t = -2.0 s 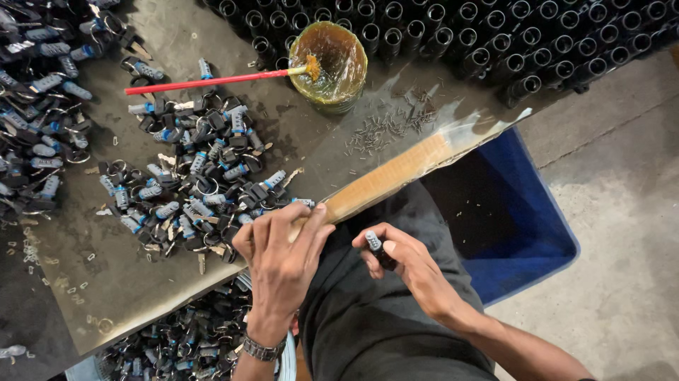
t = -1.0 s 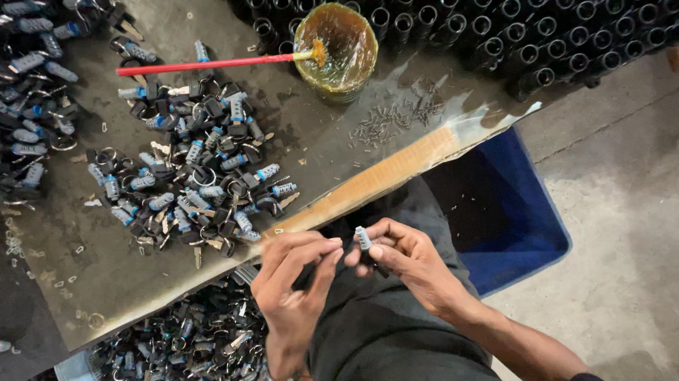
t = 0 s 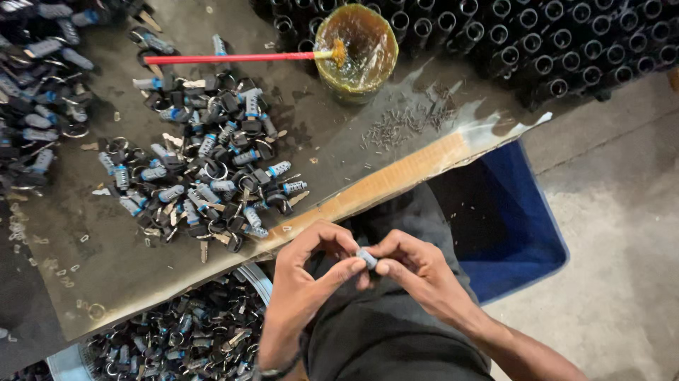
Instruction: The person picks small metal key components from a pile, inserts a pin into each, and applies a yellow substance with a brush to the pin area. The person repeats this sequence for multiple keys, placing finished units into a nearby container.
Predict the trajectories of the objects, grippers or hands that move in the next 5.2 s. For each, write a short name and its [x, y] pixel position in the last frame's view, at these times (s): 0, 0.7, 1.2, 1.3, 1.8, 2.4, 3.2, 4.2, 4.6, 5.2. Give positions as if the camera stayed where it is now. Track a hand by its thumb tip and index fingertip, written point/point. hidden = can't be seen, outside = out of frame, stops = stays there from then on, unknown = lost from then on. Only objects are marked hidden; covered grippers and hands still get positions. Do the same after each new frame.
red-handled brush: [244, 57] [243, 104] [274, 237] [273, 249] [276, 261] [228, 188] [246, 53] stops
grey lock cylinder with key: [367, 259] [378, 238] [378, 228] [379, 231] [376, 236] [365, 235] hidden hidden hidden hidden
grey lock cylinder with key: [292, 187] [292, 187] [292, 187] [292, 187] [292, 187] [292, 187] hidden [394, 252] [381, 251] [380, 250]
left hand: [360, 264]/[352, 253] [246, 97]/[246, 95] [257, 239]/[262, 229] [257, 253]/[259, 245] [266, 264]/[268, 257] [222, 180]/[223, 179] [302, 194]/[302, 175] [354, 212]/[352, 194] [351, 251]/[348, 241] [360, 259]/[357, 249]
right hand: [379, 264]/[372, 261] [394, 240]/[383, 237] [391, 234]/[387, 231] [391, 235]/[387, 233] [388, 239]/[384, 235] [376, 242]/[370, 235] [310, 310]/[292, 280] [403, 250]/[373, 254] [379, 262]/[373, 253] [394, 249]/[368, 260]

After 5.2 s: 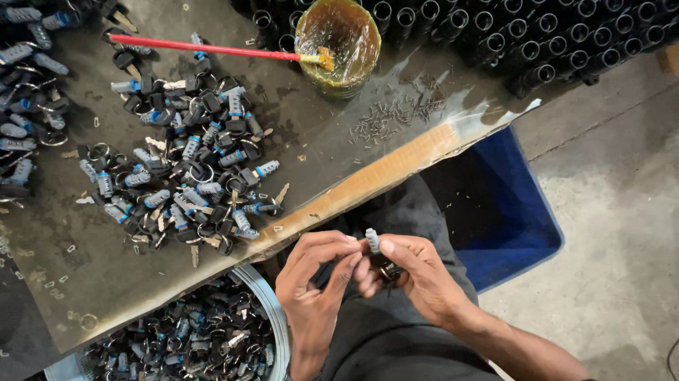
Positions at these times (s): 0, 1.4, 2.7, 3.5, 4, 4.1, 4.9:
red-handled brush: [221, 50] [221, 50] [271, 250] [263, 277] [237, 66] [228, 63] [228, 63]
grey lock cylinder with key: [375, 246] [403, 253] [378, 230] [373, 241] [365, 220] [371, 222] hidden
left hand: [354, 256]/[351, 245] [320, 202]/[317, 182] [263, 251]/[259, 243] [262, 273]/[254, 269] [271, 57]/[255, 41] [265, 109]/[247, 109] [260, 165]/[251, 156]
right hand: [389, 243]/[364, 255] [412, 248]/[393, 253] [392, 228]/[381, 228] [390, 235]/[381, 241] [388, 234]/[369, 213] [395, 239]/[374, 214] [323, 277]/[312, 262]

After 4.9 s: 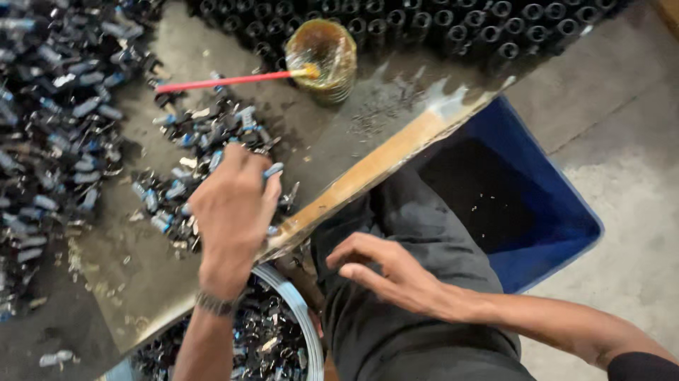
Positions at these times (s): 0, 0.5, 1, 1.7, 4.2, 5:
grey lock cylinder with key: [272, 171] [376, 230] [401, 224] [392, 198] hidden hidden
left hand: [276, 176]/[267, 168] [359, 230]/[351, 209] [365, 196]/[354, 169] [335, 190]/[334, 184] unknown
right hand: [343, 272]/[332, 260] [364, 243]/[347, 237] [390, 235]/[382, 237] [376, 211]/[371, 211] unknown

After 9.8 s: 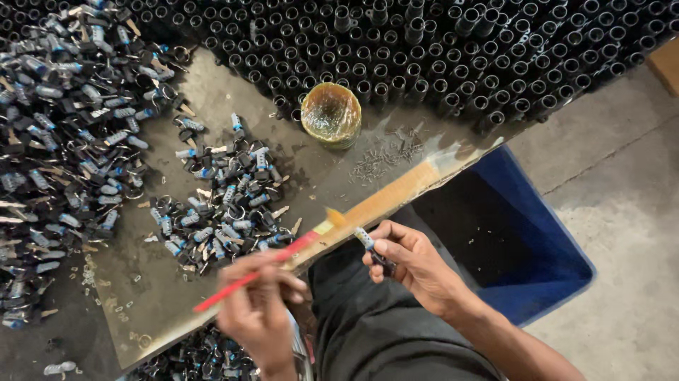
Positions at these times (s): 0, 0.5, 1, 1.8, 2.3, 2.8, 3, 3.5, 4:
red-handled brush: [271, 265] [261, 140] stops
grey lock cylinder with key: [367, 241] [332, 283] hidden hidden hidden hidden hidden hidden hidden
grey lock cylinder with key: [278, 239] [278, 239] hidden hidden [290, 231] [302, 221] [330, 248] [369, 263] [369, 270]
left hand: [262, 264]/[262, 260] [212, 222]/[202, 208] [321, 221]/[326, 210] [339, 240]/[337, 230] [319, 292]/[319, 294] [318, 278]/[316, 277] [320, 282]/[314, 278] [347, 279]/[336, 271] [360, 282]/[347, 274]
right hand: [379, 242]/[376, 245] [349, 301]/[332, 283] [319, 352]/[302, 332] [362, 258]/[353, 249] [311, 236]/[304, 220] [312, 227]/[306, 208] [342, 256]/[338, 236] [376, 276]/[379, 262] [380, 283]/[380, 271]

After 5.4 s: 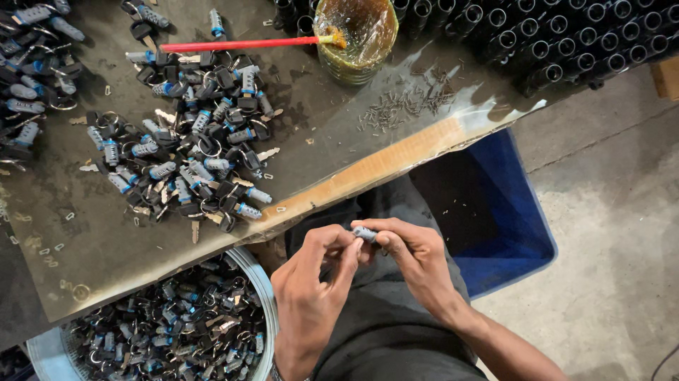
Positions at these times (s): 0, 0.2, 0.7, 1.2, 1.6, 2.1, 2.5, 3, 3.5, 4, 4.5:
red-handled brush: [253, 43] [253, 43] [261, 42] [240, 123] [284, 230] [284, 225] [284, 242] [281, 241] [237, 212] [258, 19] [258, 19]
grey lock cylinder with key: [366, 234] [358, 238] [380, 219] [377, 207] [380, 209] [373, 212] [371, 218] [369, 217] [371, 212] [347, 223] hidden
left hand: [359, 244]/[347, 236] [357, 236]/[340, 227] [265, 46]/[249, 28] [233, 115]/[234, 115] [259, 233]/[263, 224] [261, 230]/[265, 225] [264, 240]/[268, 234] [261, 239]/[266, 232] [229, 208]/[231, 205] [140, 154]/[139, 146] [263, 201]/[270, 186]
right hand: [378, 234]/[361, 225] [374, 240]/[359, 233] [393, 226]/[374, 223] [389, 218]/[376, 207] [397, 217]/[392, 216] [389, 221]/[388, 219] [385, 224]/[385, 222] [384, 223]/[384, 220] [385, 221]/[385, 217] [365, 248]/[350, 225] [284, 322]/[265, 292]

